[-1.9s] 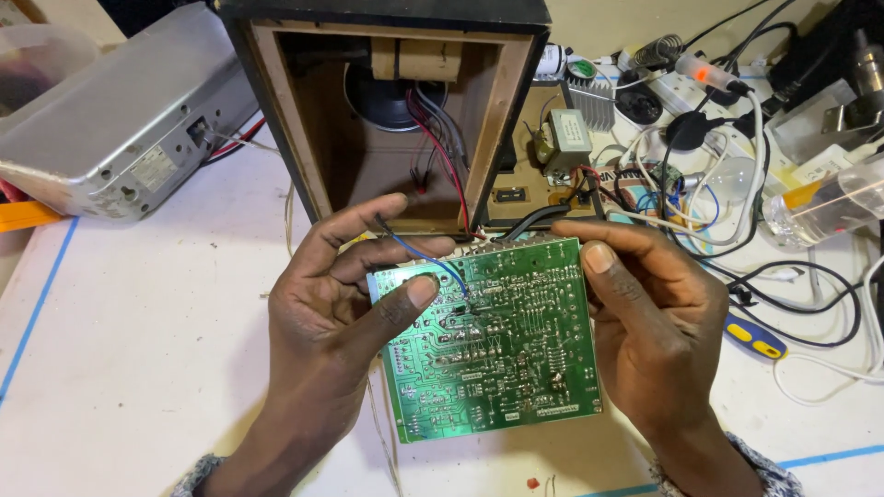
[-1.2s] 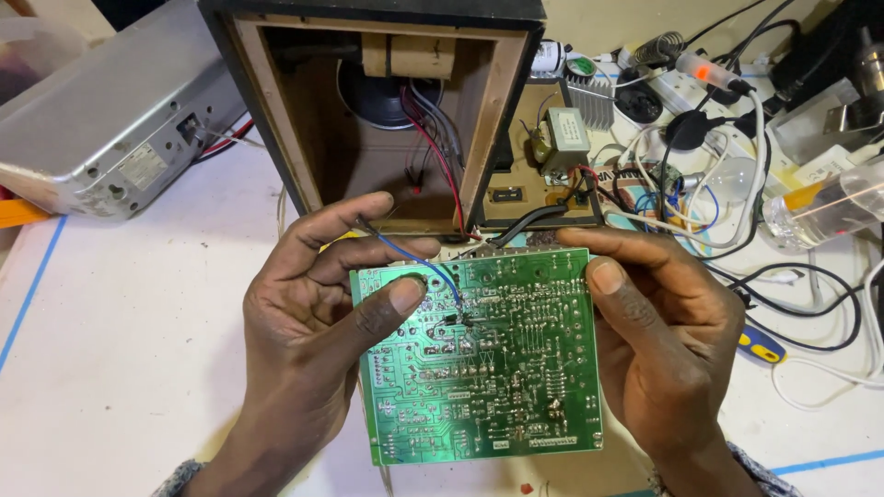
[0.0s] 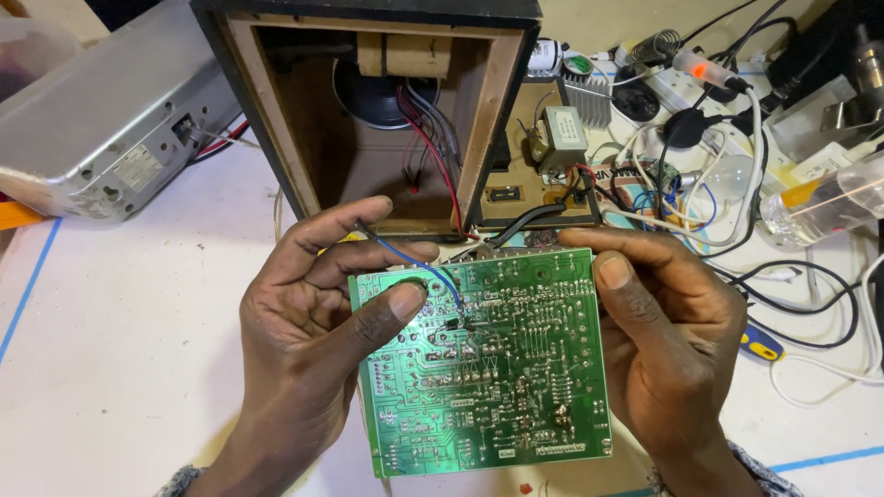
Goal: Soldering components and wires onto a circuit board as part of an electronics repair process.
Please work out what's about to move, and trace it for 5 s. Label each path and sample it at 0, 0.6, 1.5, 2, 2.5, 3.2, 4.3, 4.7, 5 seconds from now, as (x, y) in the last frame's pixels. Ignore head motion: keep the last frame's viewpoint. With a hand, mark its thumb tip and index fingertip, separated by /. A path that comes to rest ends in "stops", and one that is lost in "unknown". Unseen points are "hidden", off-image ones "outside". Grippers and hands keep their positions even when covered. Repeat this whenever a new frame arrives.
green circuit board: (481, 362) (487, 328) (434, 300) (476, 260) (482, 257) (484, 260) stops
left hand: (417, 297)/(383, 207) (411, 289)/(410, 211) (373, 247)/(404, 233) (416, 312)/(426, 238) (411, 291)/(444, 228) (413, 294)/(450, 235) stops
right hand: (607, 268)/(580, 240) (614, 251)/(595, 222) (519, 340)/(530, 247) (554, 363)/(601, 295) (528, 367)/(601, 315) (540, 367)/(598, 318) (550, 368)/(600, 318) (552, 368)/(602, 319) (581, 365)/(605, 319)

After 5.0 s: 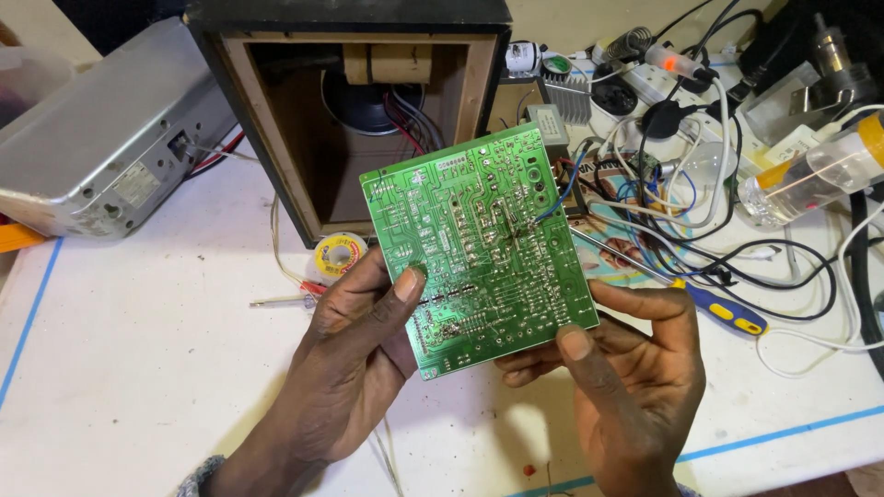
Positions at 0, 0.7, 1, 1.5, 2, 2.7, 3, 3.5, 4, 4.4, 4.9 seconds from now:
right hand: (573, 339)/(594, 296) (592, 325)/(597, 300) (588, 323)/(598, 302) (579, 330)/(596, 303) (541, 348)/(588, 299) (540, 349)/(590, 301) (542, 346)/(590, 303) (591, 325)/(596, 299) (595, 323)/(599, 306) (621, 326)/(594, 305) (609, 322)/(596, 308)

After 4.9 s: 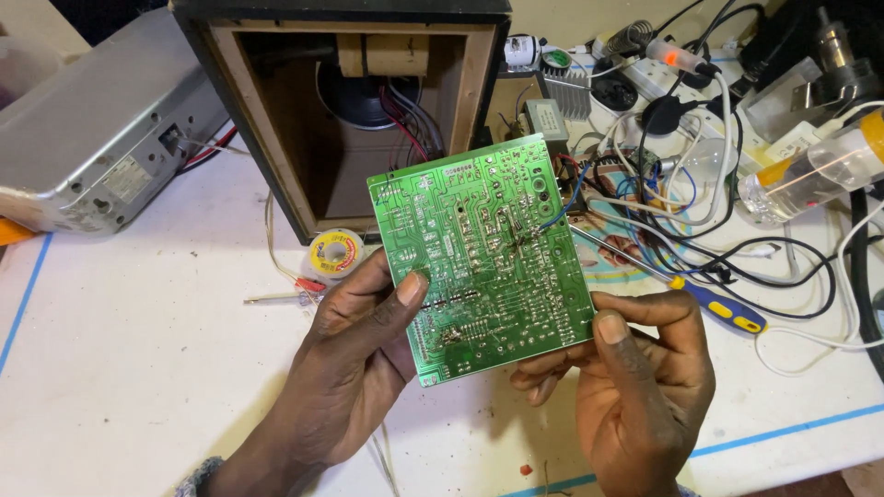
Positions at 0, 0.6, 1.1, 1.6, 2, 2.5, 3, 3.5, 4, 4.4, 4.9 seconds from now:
left hand: (417, 283)/(453, 233) (419, 283)/(454, 233) (418, 285)/(455, 233) (419, 285)/(454, 234) (420, 286)/(452, 232) (420, 286)/(455, 234) (421, 286)/(455, 233) (427, 291)/(456, 236) (429, 296)/(456, 238) (427, 290)/(454, 233) (433, 315)/(443, 238)
right hand: (610, 323)/(597, 309) (606, 323)/(599, 309) (607, 322)/(599, 309) (596, 326)/(599, 308) (602, 327)/(599, 309) (598, 327)/(601, 307) (589, 330)/(601, 309) (573, 335)/(602, 303) (559, 339)/(604, 305) stops

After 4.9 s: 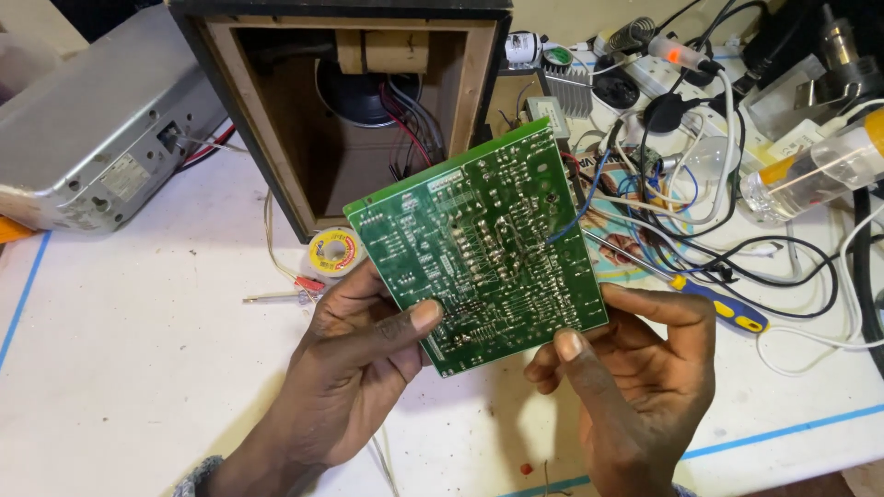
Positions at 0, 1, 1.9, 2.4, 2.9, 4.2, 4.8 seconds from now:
green circuit board: (481, 250) (372, 386) (372, 393) (454, 264) (463, 270) (461, 283) (461, 286)
left hand: (432, 316)/(442, 238) (307, 349)/(323, 362) (289, 338)/(310, 364) (417, 329)/(355, 322) (443, 338)/(451, 275) (436, 350)/(426, 295) (436, 352)/(415, 303)
right hand: (566, 338)/(612, 305) (539, 423)/(536, 364) (541, 444)/(537, 388) (538, 339)/(583, 335) (570, 339)/(587, 317) (568, 348)/(589, 327) (568, 344)/(586, 328)

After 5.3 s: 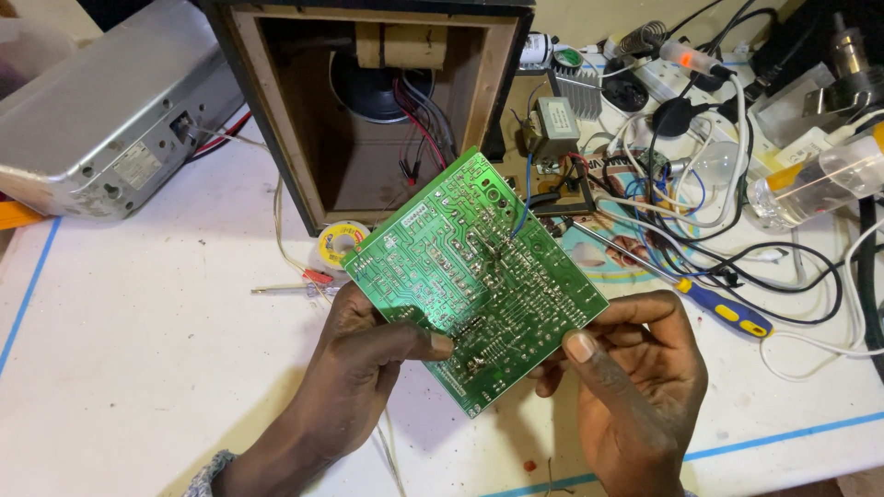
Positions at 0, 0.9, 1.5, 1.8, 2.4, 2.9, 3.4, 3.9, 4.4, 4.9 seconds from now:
green circuit board: (474, 282) (481, 289) (481, 253) (471, 249) (489, 262) (492, 263) (494, 252) (454, 293) (435, 287) (437, 301)
left hand: (451, 345)/(456, 276) (471, 362)/(471, 261) (461, 326)/(467, 242) (461, 315)/(467, 259) (501, 321)/(509, 326) (501, 322)/(505, 321) (437, 268)/(420, 219) (424, 265)/(416, 226) (403, 254)/(400, 224) (420, 268)/(387, 229)
right hand: (581, 344)/(599, 325) (594, 334)/(606, 317) (585, 262)/(623, 223) (575, 218)/(600, 183) (589, 223)/(607, 181) (585, 212)/(606, 182) (578, 197)/(589, 176) (525, 239)/(539, 215) (508, 247)/(517, 214) (516, 256)/(525, 219)

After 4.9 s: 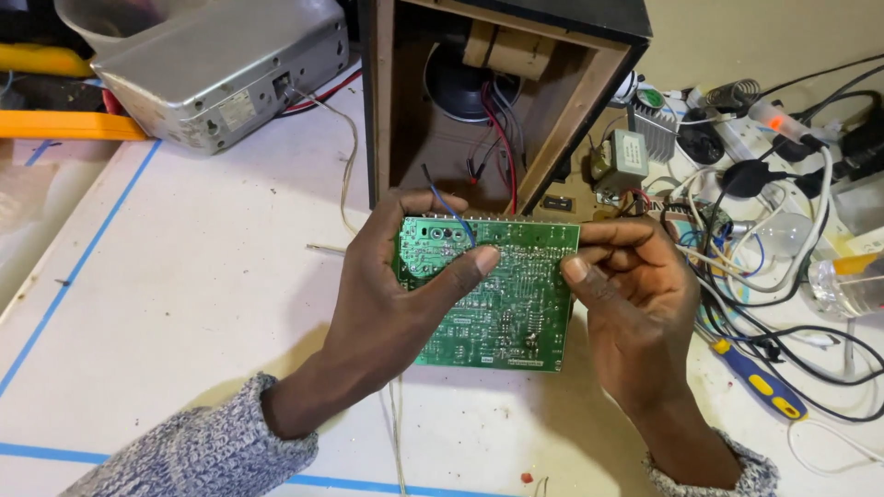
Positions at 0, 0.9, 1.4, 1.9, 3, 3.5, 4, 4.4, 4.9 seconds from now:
orange-handled tool: (69, 126) (69, 126) (69, 126) (69, 126) (69, 126) (51, 123) (29, 185) (34, 183) (24, 195)
silver speaker box: (221, 66) (221, 66) (221, 66) (221, 66) (221, 66) (221, 66) (218, 74) (65, 37) (109, 51)
left hand: (485, 254)/(459, 213) (486, 260)/(456, 212) (465, 242)/(462, 214) (462, 236)/(459, 216) (318, 207)/(331, 204) (61, 141)/(59, 91) (3, 187)/(34, 159) (46, 212)/(90, 127) (83, 195)/(88, 170)
right hand: (569, 269)/(585, 237) (577, 270)/(590, 241) (577, 268)/(592, 237) (572, 265)/(587, 238) (602, 294)/(609, 278) (630, 455)/(621, 426) unknown

